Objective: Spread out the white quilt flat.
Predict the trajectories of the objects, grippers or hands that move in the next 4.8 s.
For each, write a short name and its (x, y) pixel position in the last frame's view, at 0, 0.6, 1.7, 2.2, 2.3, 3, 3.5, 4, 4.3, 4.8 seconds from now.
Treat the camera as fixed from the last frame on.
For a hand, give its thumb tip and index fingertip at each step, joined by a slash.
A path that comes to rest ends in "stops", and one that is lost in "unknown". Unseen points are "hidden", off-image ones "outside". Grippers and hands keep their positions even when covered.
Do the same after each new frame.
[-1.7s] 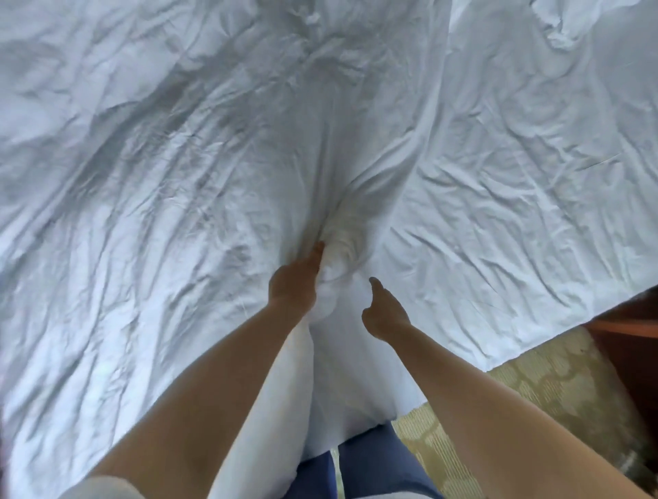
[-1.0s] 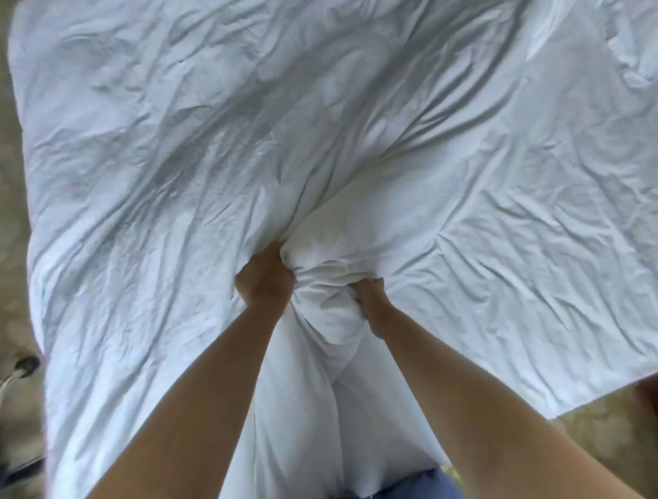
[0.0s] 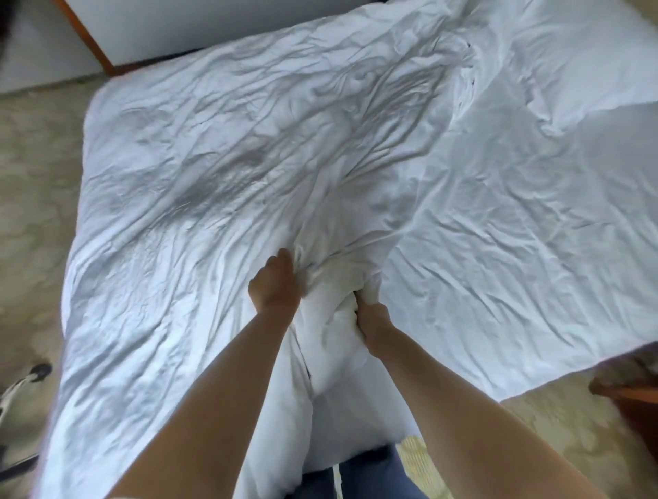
white quilt: (257, 201) (226, 345) (315, 287) (314, 337) (314, 351) outside hidden outside outside outside
left hand: (291, 269)/(285, 262) (372, 486)/(330, 390) (326, 474)/(345, 449) outside/(370, 478) outside/(365, 460) outside outside outside outside outside
right hand: (355, 280)/(345, 308) (399, 360)/(410, 346) (373, 400)/(360, 419) (409, 446)/(392, 457) (428, 464)/(410, 473) outside unknown

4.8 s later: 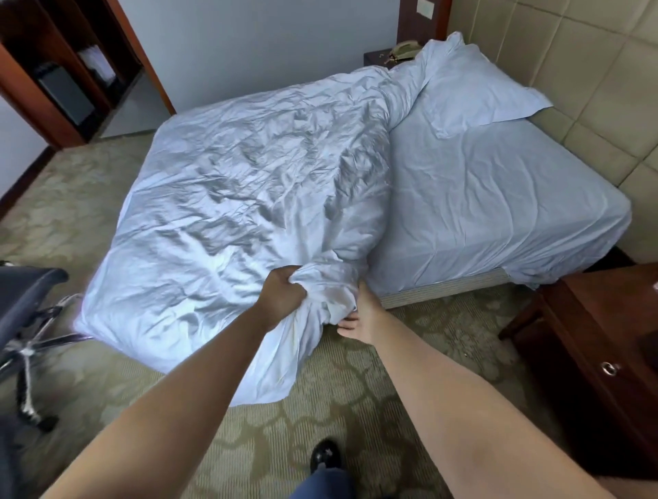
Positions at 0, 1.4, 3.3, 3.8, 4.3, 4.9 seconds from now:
white quilt: (257, 211) (338, 222) (353, 161) (406, 167) (279, 219) (279, 219)
left hand: (303, 295)/(317, 283) (441, 262)/(421, 247) (468, 193)/(471, 192) (515, 232)/(466, 191) (498, 262)/(495, 253) (478, 206)/(479, 196)
right hand: (355, 274)/(340, 299) (452, 235)/(452, 245) unknown

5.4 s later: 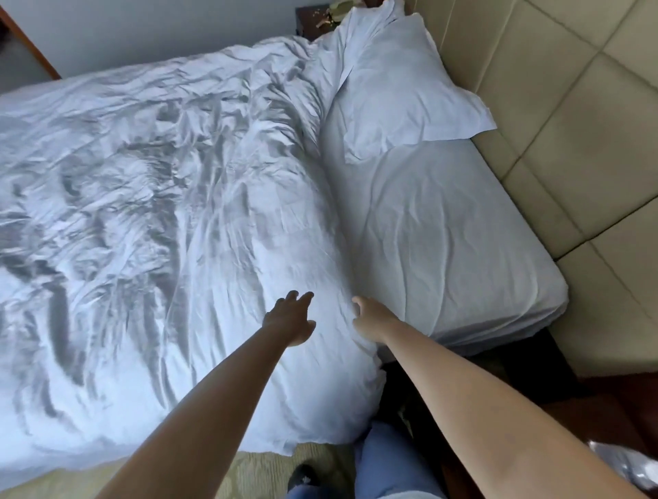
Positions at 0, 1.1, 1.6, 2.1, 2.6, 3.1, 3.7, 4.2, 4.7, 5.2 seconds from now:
white quilt: (164, 242) (195, 214) (138, 217) (103, 217) (144, 228) (192, 207) (196, 199) (186, 227) (196, 210) (173, 212)
left hand: (313, 320)/(310, 291) (296, 297)/(302, 289) (238, 292)/(253, 285) (249, 215)/(220, 208) (298, 209)/(306, 234) (302, 259)/(311, 260) (353, 224)/(333, 229) (351, 208)/(358, 233) (323, 224)/(330, 238) (325, 187)/(330, 210)
right hand: (357, 318)/(355, 299) (333, 286)/(330, 293) (286, 289)/(296, 287) (349, 82)/(355, 97) (273, 259)/(275, 257) (353, 243)/(379, 272) (407, 152)/(419, 130) (328, 260)/(327, 230) (364, 223)/(389, 234) (325, 267)/(315, 245)

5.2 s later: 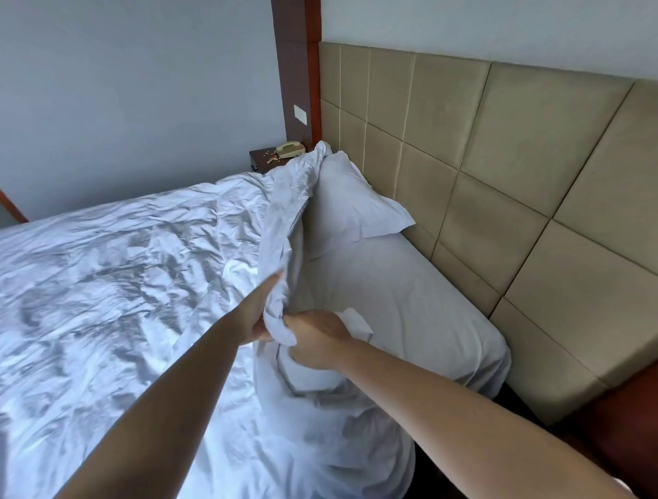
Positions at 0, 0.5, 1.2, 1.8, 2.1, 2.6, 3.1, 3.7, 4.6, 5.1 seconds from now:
white quilt: (164, 314) (180, 297) (335, 218) (373, 233) (367, 256) (332, 255) (301, 261) (330, 243) (386, 247) (197, 320)
left hand: (284, 280)/(290, 297) (301, 260)/(304, 256) (468, 207)/(466, 197) (488, 235)/(488, 249) (459, 285)/(446, 285) (440, 284)/(439, 283) (420, 256)/(407, 240) (486, 248)/(474, 274) (523, 231)/(519, 240) (484, 298)/(482, 299)
right hand: (290, 340)/(280, 325) (317, 302)/(324, 300) (507, 221)/(509, 222) (514, 254)/(516, 269) (459, 301)/(456, 297) (442, 346)/(454, 348) (397, 356)/(425, 368) (475, 253)/(479, 257) (549, 304)/(549, 314) (504, 308)/(512, 315)

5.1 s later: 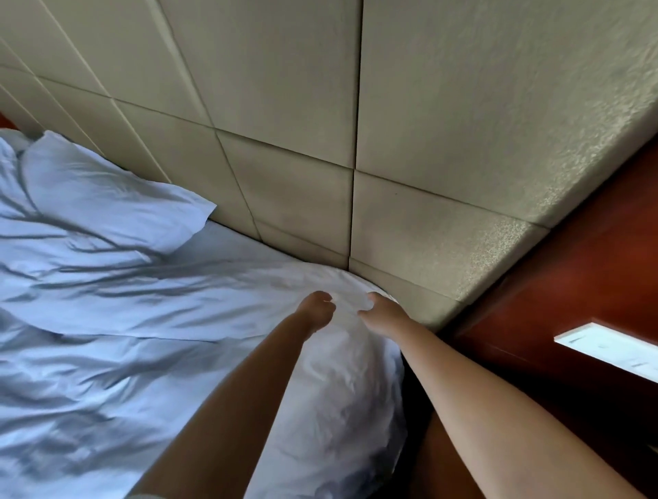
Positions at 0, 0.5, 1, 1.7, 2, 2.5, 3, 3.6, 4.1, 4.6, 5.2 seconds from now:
left hand: (331, 305)/(330, 300) (266, 351)/(271, 340) outside unknown
right hand: (355, 306)/(366, 295) (301, 332)/(311, 304) outside unknown

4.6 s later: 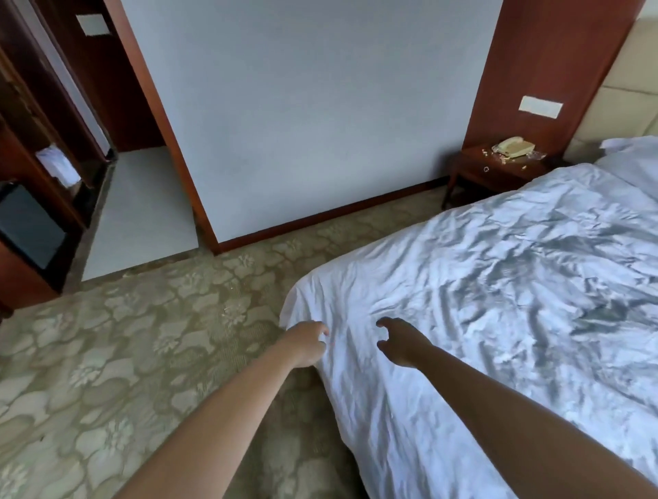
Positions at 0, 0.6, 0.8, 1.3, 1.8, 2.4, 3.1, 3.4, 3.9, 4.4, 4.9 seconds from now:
white quilt: (509, 298) (509, 298) (509, 298) (509, 298) (509, 298) (509, 298) (509, 298) (509, 298) outside outside outside
left hand: (318, 340)/(329, 328) (301, 218)/(312, 217) (300, 196)/(312, 197) (341, 150)/(349, 154) (426, 108)/(435, 111) (521, 97)/(529, 100) (632, 115)/(643, 119) outside outside outside (626, 119)/(629, 127)
right hand: (378, 340)/(377, 320) (330, 232)/(337, 224) (333, 206)/(339, 204) (361, 167)/(371, 166) (449, 118)/(461, 113) (534, 102)/(547, 100) (646, 129)/outside outside outside outside (635, 138)/(643, 146)

